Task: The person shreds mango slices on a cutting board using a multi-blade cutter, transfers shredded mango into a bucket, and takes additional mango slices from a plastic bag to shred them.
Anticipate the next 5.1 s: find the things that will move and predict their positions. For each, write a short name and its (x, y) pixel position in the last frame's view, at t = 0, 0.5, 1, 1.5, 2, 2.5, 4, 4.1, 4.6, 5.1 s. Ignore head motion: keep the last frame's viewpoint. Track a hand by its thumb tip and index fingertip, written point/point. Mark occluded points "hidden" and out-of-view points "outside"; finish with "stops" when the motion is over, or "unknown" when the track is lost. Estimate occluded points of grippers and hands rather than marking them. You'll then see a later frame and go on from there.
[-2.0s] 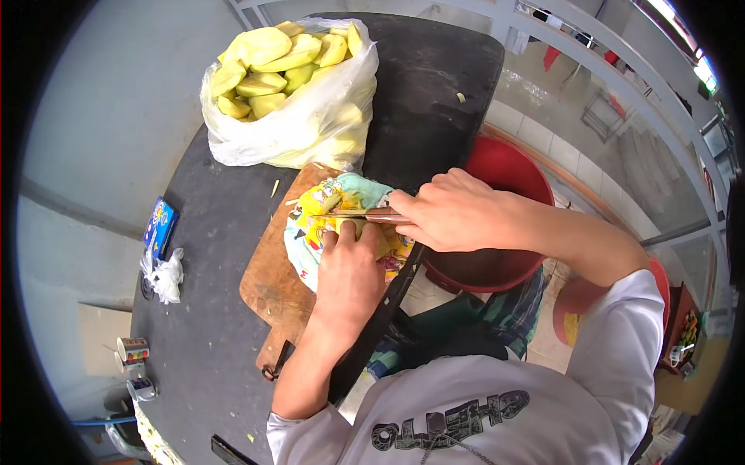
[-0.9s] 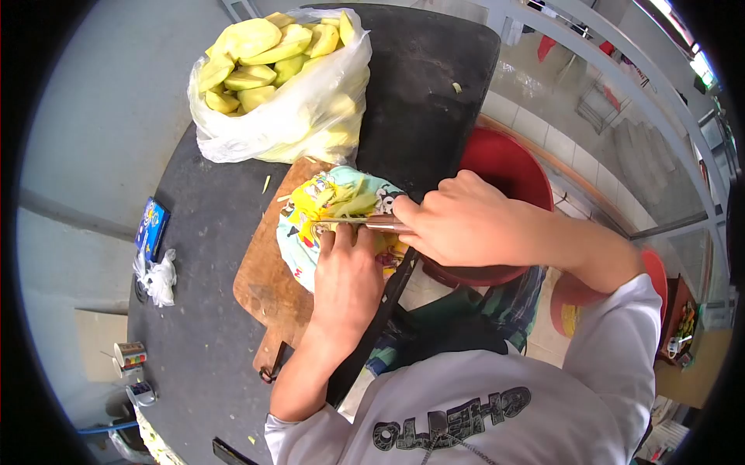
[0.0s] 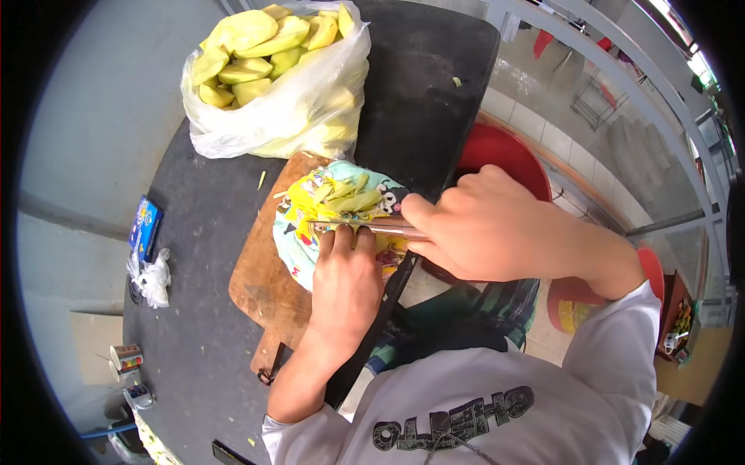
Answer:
wooden-handled cleaver: (375, 226) (376, 230) (373, 234) (370, 235) (374, 238) (367, 241) (366, 252) (364, 247) (362, 246) (357, 246)
left hand: (367, 257)/(366, 238) (370, 263)/(368, 242) (366, 263)/(366, 246) (373, 266)/(365, 247) (366, 272)/(363, 253) (361, 272)/(360, 254) (355, 261)/(358, 250) (352, 261)/(356, 249) (347, 260)/(348, 255) (345, 260)/(346, 255)
right hand: (423, 247)/(439, 216) (419, 252)/(432, 220) (411, 256)/(423, 220) (405, 259)/(416, 226) (412, 268)/(430, 240) (405, 269)/(420, 246) (406, 285)/(425, 260) (399, 278)/(416, 255) (394, 276)/(410, 255) (389, 274)/(405, 249)

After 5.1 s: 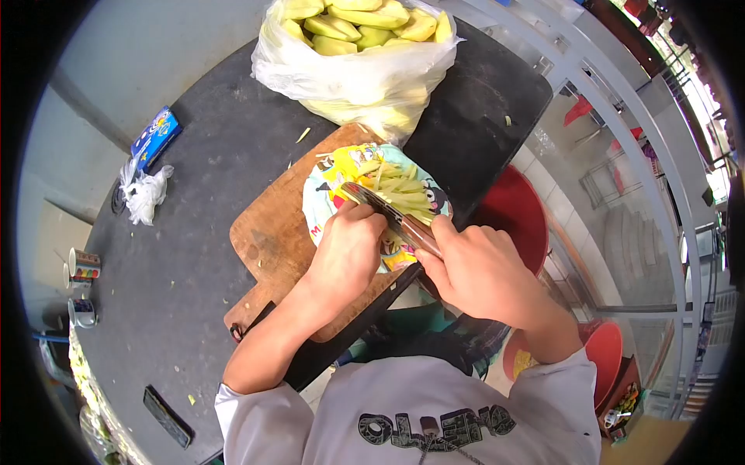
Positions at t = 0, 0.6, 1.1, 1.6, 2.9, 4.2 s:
wooden-handled cleaver: (403, 223) (407, 223) (404, 224) (400, 227) (521, 244) (504, 247)
colorful cartoon-print cloth: (375, 207) (375, 207) (375, 207) (375, 207) (415, 200) (465, 161)
bunch of mango slices and shreds: (391, 195) (391, 193) (395, 190) (396, 190) (428, 197) hidden
left hand: (378, 235)/(381, 231) (373, 234)/(378, 229) (368, 234)/(371, 229) (366, 228)/(369, 229) (394, 200)/(383, 187) (507, 162)/(499, 149)
right hand: (426, 258)/(446, 241) (423, 256)/(441, 237) (427, 259)/(449, 245) (423, 255)/(441, 245) (530, 259)/(528, 268) (497, 265)/(500, 266)

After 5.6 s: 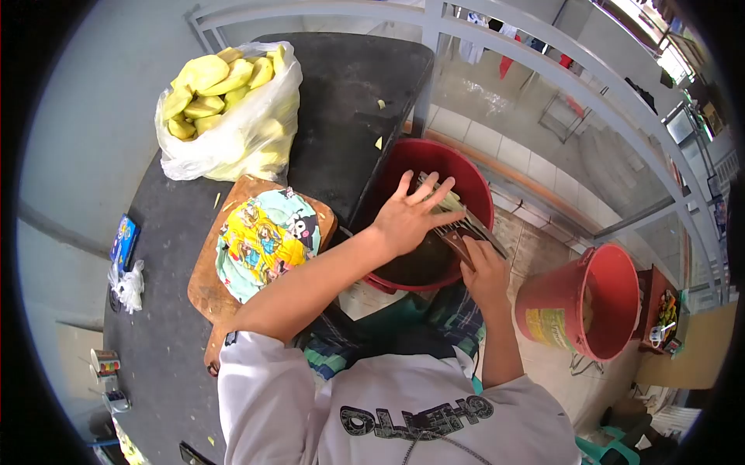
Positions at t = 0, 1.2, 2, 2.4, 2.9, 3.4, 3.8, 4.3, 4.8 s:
wooden-handled cleaver: (459, 228) (444, 230) (412, 228) (322, 231) (299, 254) (290, 266) (290, 259) (289, 245) (288, 263)
peeled mango piece: (177, 101) (181, 94) (185, 107) (274, 232) (265, 244) (270, 246) (272, 248) stops
left hand: (424, 222)/(465, 212) (186, 101)/(183, 79) (189, 114)/(182, 104) (295, 254)/(272, 209) (276, 263)/(261, 249) (281, 267)/(264, 240) (278, 270)/(262, 244) (279, 267)/(262, 246) (281, 274)/(270, 247)
right hand: (465, 262)/(468, 236) (454, 258)/(460, 241) (425, 259)/(429, 238) (351, 264)/(352, 239) (330, 291)/(331, 259) (325, 310)/(327, 263) (317, 303)/(325, 261) (309, 278)/(318, 244) (318, 304)/(323, 264)

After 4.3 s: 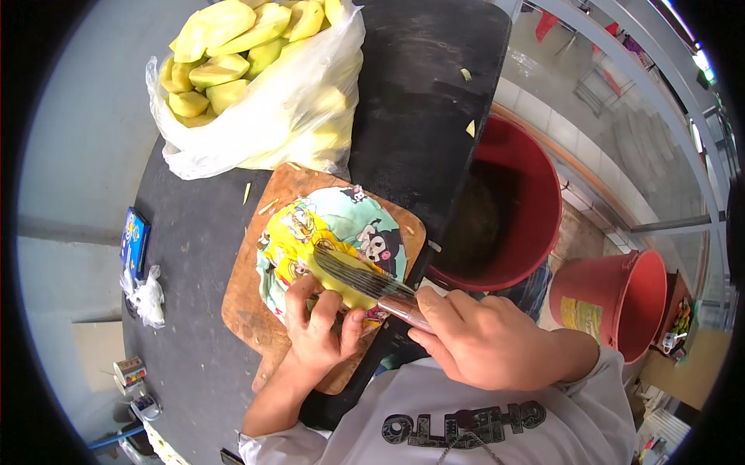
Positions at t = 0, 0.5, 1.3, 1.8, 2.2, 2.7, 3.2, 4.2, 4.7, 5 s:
wooden-handled cleaver: (382, 293) (393, 333) (388, 329) (373, 299) (385, 329) (374, 293) (408, 295) (486, 273) (465, 288) (442, 283)
peeled mango piece: (341, 285) (340, 283) (339, 281) (346, 277) (341, 283) (351, 265) (358, 262) (383, 253) (359, 273) (351, 271)
left hand: (360, 311)/(335, 287) (357, 312)/(345, 284) (357, 308)/(346, 281) (359, 303)/(334, 286) (348, 303)/(328, 285) (358, 291)/(335, 275) (365, 294)/(337, 263) (413, 285)/(399, 219) (376, 302)/(370, 262) (345, 296)/(344, 273)
right hand: (415, 341)/(427, 295) (440, 386)/(450, 340) (436, 386)/(446, 337) (421, 351)/(424, 303) (433, 386)/(441, 330) (416, 331)/(418, 302) (448, 349)/(451, 304) (512, 319)/(513, 285) (494, 333)/(504, 295) (476, 330)/(484, 291)

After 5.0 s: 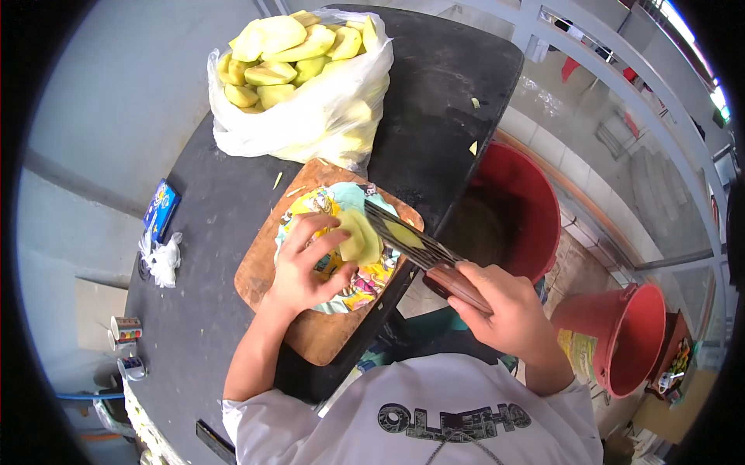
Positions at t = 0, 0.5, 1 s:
wooden-handled cleaver: (428, 256) (395, 267) (422, 233)
left hand: (349, 264)/(352, 241) (336, 293)/(356, 275) (332, 242)/(337, 234)
right hand: (455, 302)/(463, 266) (432, 310)/(412, 283) (454, 275)/(456, 240)

